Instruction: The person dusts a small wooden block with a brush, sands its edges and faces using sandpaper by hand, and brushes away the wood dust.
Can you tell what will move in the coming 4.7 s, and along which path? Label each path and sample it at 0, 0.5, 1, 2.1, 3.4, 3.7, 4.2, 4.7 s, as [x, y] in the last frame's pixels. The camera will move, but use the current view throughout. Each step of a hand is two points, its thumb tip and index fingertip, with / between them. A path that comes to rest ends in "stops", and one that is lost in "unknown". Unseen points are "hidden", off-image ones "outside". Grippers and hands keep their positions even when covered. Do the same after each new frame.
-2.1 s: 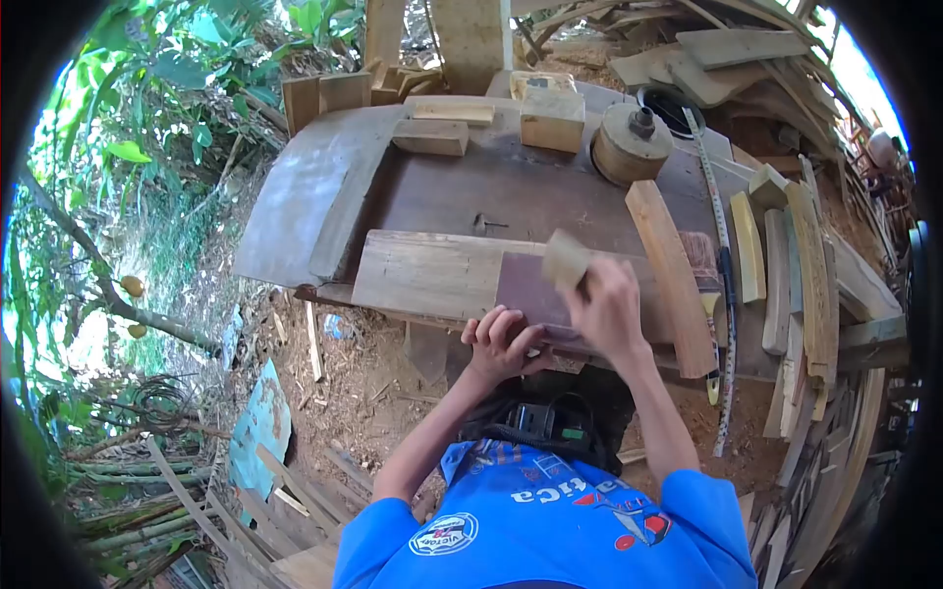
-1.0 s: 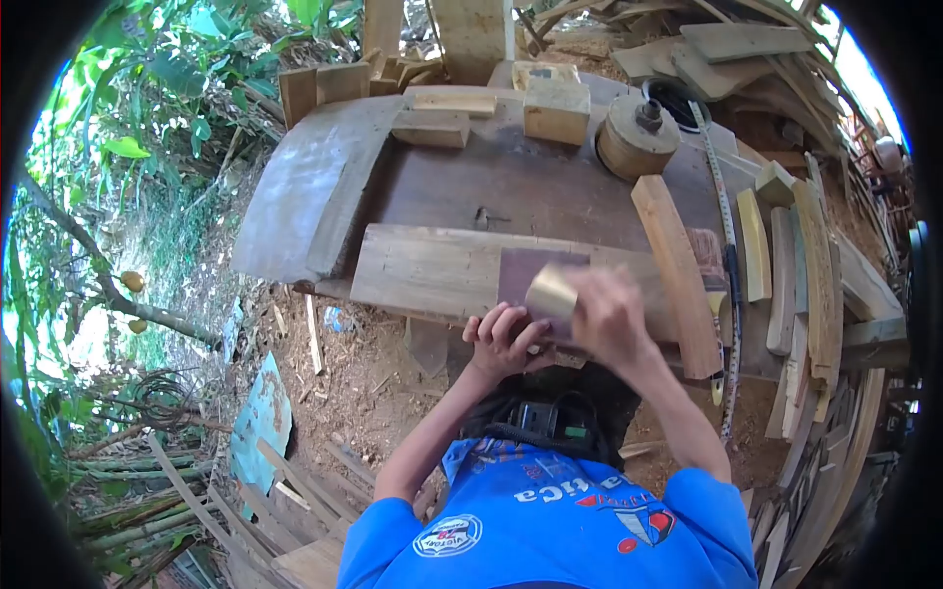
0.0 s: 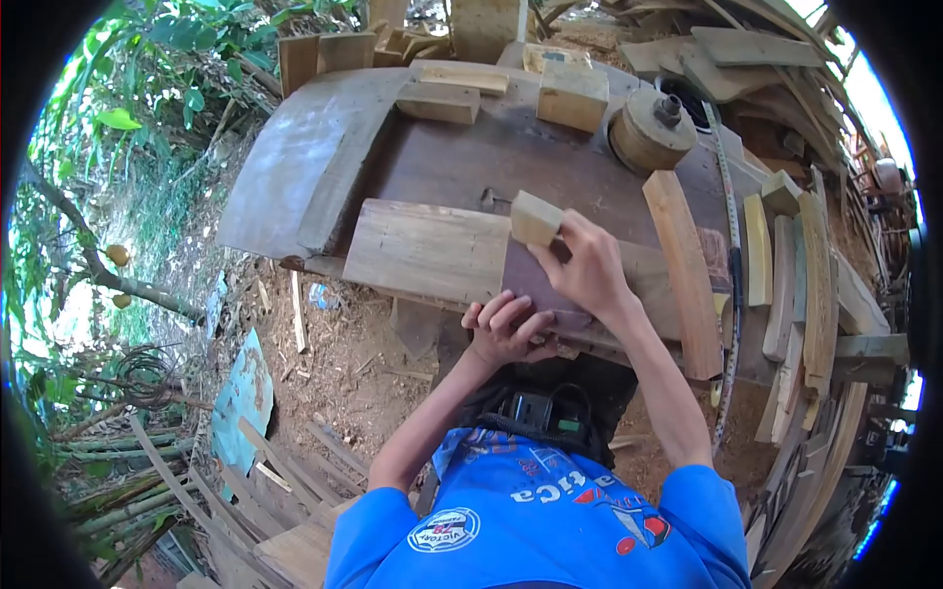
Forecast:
small pale wooden block: [536, 221] [510, 243] [545, 214] hidden hidden hidden hidden hidden
maroon sandpaper sheet: [539, 284] [516, 287] [543, 282] [579, 255] [576, 266] [574, 276] [550, 226] [574, 244]
left hand: [558, 339]/[548, 318] [559, 338]/[548, 315] [556, 336]/[548, 314] [574, 281]/[573, 256] [559, 297]/[550, 268] stops
right hand: [536, 267]/[537, 250] [522, 265]/[522, 251] [546, 242]/[556, 224] [541, 318]/[542, 255] [501, 316]/[564, 241] [490, 344]/[552, 259] [477, 300]/[532, 215] [477, 316]/[555, 227]

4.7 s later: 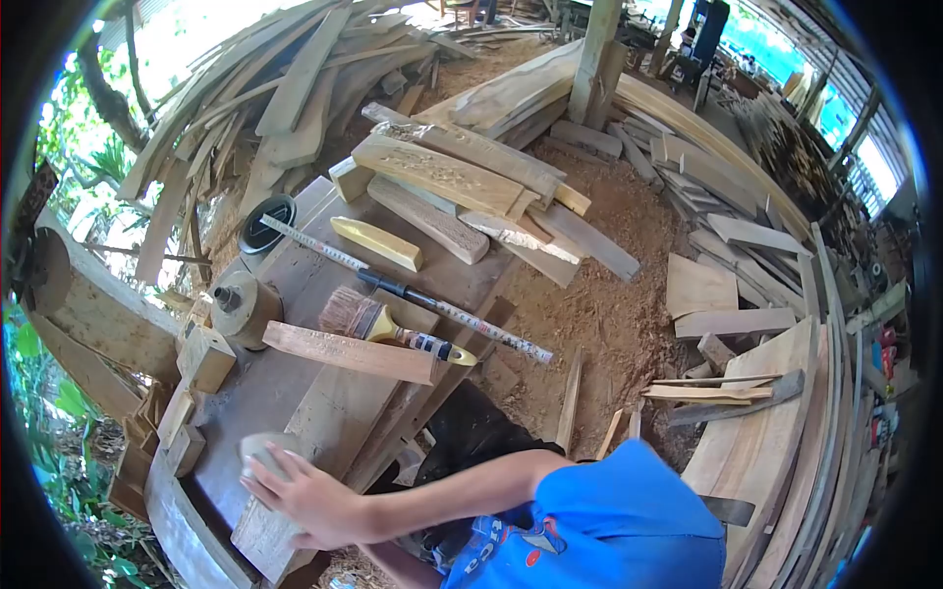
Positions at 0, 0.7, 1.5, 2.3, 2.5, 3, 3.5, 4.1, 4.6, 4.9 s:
small pale wooden block: hidden hidden [274, 483] hidden hidden hidden [291, 465] [303, 457] stops
maroon sandpaper sheet: [270, 458] [249, 448] [294, 444] [258, 465] [273, 461] [280, 474] [291, 425] [290, 353] [316, 430] [298, 426]
left hand: [328, 468]/[303, 466] [320, 477]/[293, 476] [279, 464]/[250, 467] [301, 463]/[281, 451] [294, 462]/[279, 451] [307, 465]/[291, 454] [305, 469]/[289, 466] [315, 459]/[301, 453] stops
right hand: [295, 540]/[248, 472] [286, 543]/[246, 474] [319, 444]/[311, 435] [275, 489]/[237, 459] [303, 504]/[264, 470] [304, 499]/[265, 448] [318, 416]/[284, 402] [312, 382]/[284, 362] [312, 457]/[295, 429] [298, 468]/[283, 432]

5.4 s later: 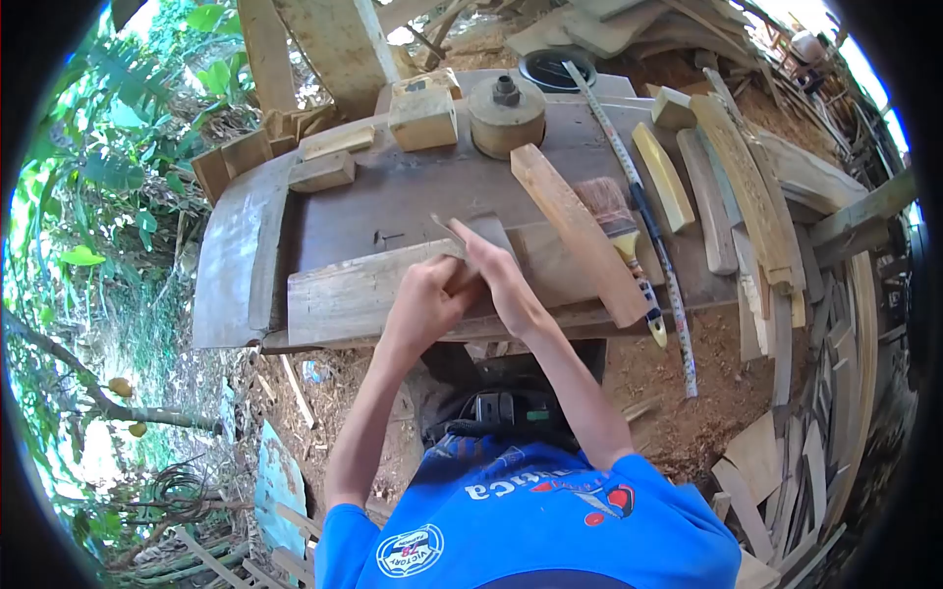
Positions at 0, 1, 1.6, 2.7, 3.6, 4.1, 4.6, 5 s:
small pale wooden block: [460, 277] [463, 271] [422, 259] [431, 266] [425, 269] [418, 267] [415, 269] [411, 265]
maroon sandpaper sheet: [476, 241] [503, 271] [666, 209] stops
yellow-handled paintbrush: [625, 244] [625, 244] [626, 245] [663, 246] [477, 262] [468, 285] [484, 285] [489, 319]
left hand: [467, 289]/[460, 277] [468, 283]/[460, 268] [402, 235]/[411, 216] [441, 255]/[417, 230] [399, 242]/[416, 207] [389, 233]/[415, 210] [378, 243]/[402, 216] [390, 245]/[408, 222]
right hand: [464, 249]/[461, 222] [489, 288]/[481, 249] [652, 290]/[661, 275] [631, 224]/[650, 183] [455, 265]/[452, 227] [442, 282]/[420, 260] [454, 317]/[435, 297] [460, 317]/[448, 297]

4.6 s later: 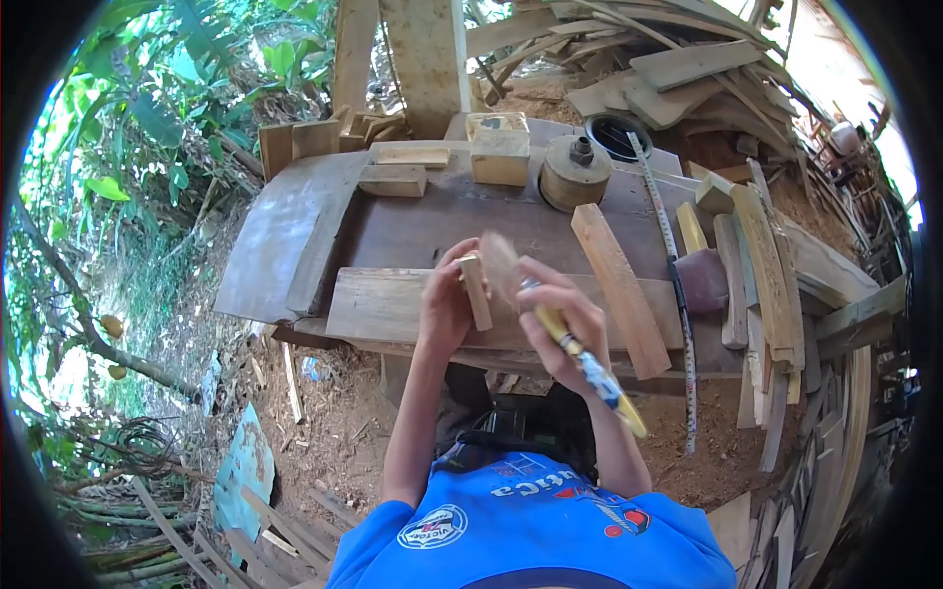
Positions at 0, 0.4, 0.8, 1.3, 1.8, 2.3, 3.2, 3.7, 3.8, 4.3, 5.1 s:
small pale wooden block: [476, 292] [475, 286] [481, 301] [472, 279] [487, 294] [503, 309] [496, 310] [501, 304] [501, 304] [499, 306] hidden
yellow-handled paintbrush: [550, 317] [552, 345] [531, 342] [533, 356] [567, 313] [567, 292] [519, 311] [572, 312] [552, 300] [536, 261] [519, 304]
left hand: [450, 259]/[473, 240] [462, 264]/[481, 247] [459, 267]/[475, 251] [453, 270]/[470, 251] [512, 317]/[509, 284] [526, 332]/[521, 301] [521, 335]/[515, 307] [522, 329]/[516, 303] [520, 324]/[516, 297] [517, 332]/[515, 307] [515, 321]/[514, 287]
right hand: [518, 339]/[508, 317] [527, 339]/[523, 319] [506, 334]/[504, 319] [504, 347]/[499, 335] [546, 285]/[537, 280] [516, 279]/[513, 286] [494, 272]/[523, 301] [550, 251]/[551, 278] [528, 248]/[532, 257] [523, 232]/[522, 221] [467, 301]/[461, 308]

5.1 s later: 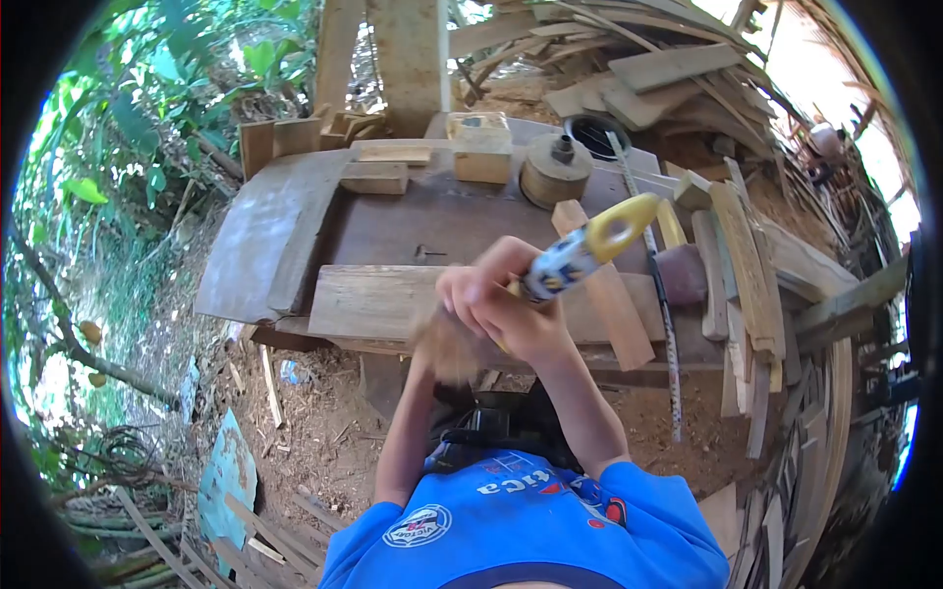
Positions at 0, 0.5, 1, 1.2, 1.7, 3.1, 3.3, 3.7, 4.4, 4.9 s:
small pale wooden block: hidden hidden hidden hidden [443, 272] [463, 281] [455, 268] [453, 268] [448, 268] [459, 276]
yellow-handled paintbrush: [508, 294] [493, 305] [476, 299] [496, 272] [478, 317] [522, 262] [495, 295] [512, 265] [505, 277] [501, 244]
left hand: [500, 314]/[499, 280] [490, 319]/[487, 304] [497, 324]/[486, 288] [505, 323]/[497, 279] [386, 259]/[451, 231] [402, 251]/[460, 230] [414, 253]/[456, 226] [408, 256]/[459, 235] [413, 251]/[445, 231] [415, 250]/[449, 230]
right hand: [459, 289]/[455, 297] [438, 312]/[432, 319] [429, 315]/[427, 310] [466, 244]/[456, 251] [437, 342]/[416, 332] [524, 226]/[510, 227] [483, 262]/[461, 269] [593, 224]/[542, 182] [507, 260]/[503, 242] [489, 312]/[484, 296]

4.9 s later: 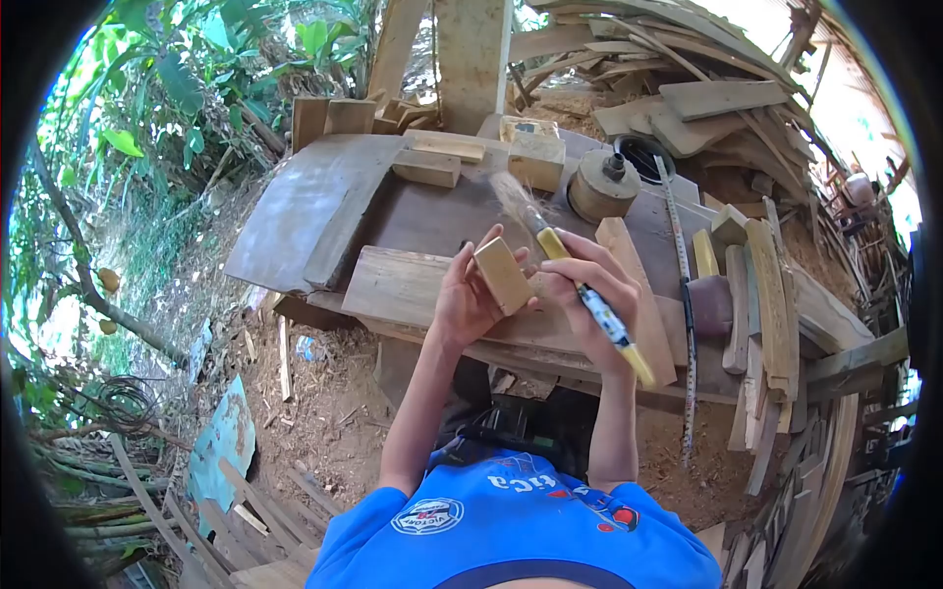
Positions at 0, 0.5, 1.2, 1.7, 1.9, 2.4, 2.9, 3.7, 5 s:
small pale wooden block: [502, 275] [491, 269] [492, 274] [488, 266] [491, 265] [493, 257] [471, 254] [475, 151] [493, 139]
yellow-handled paintbrush: [556, 249] [550, 292] [539, 342] [590, 305] [533, 343] [550, 321] [583, 283] [579, 278] [614, 297]
left hand: [464, 244]/[498, 229] [462, 246]/[486, 227] [466, 257]/[505, 253] [461, 252]/[499, 246] [467, 248]/[502, 245] [466, 250]/[503, 245] [448, 250]/[472, 232] [461, 159]/[476, 143] [598, 303]/[623, 276]
right hand: [534, 312]/[533, 296] [550, 329]/[547, 318] [553, 366]/[553, 355] [583, 328]/[586, 316] [541, 354]/[543, 348] [561, 321]/[560, 327] [622, 309]/[608, 287] [592, 311]/[595, 294] [721, 367]/[744, 347]

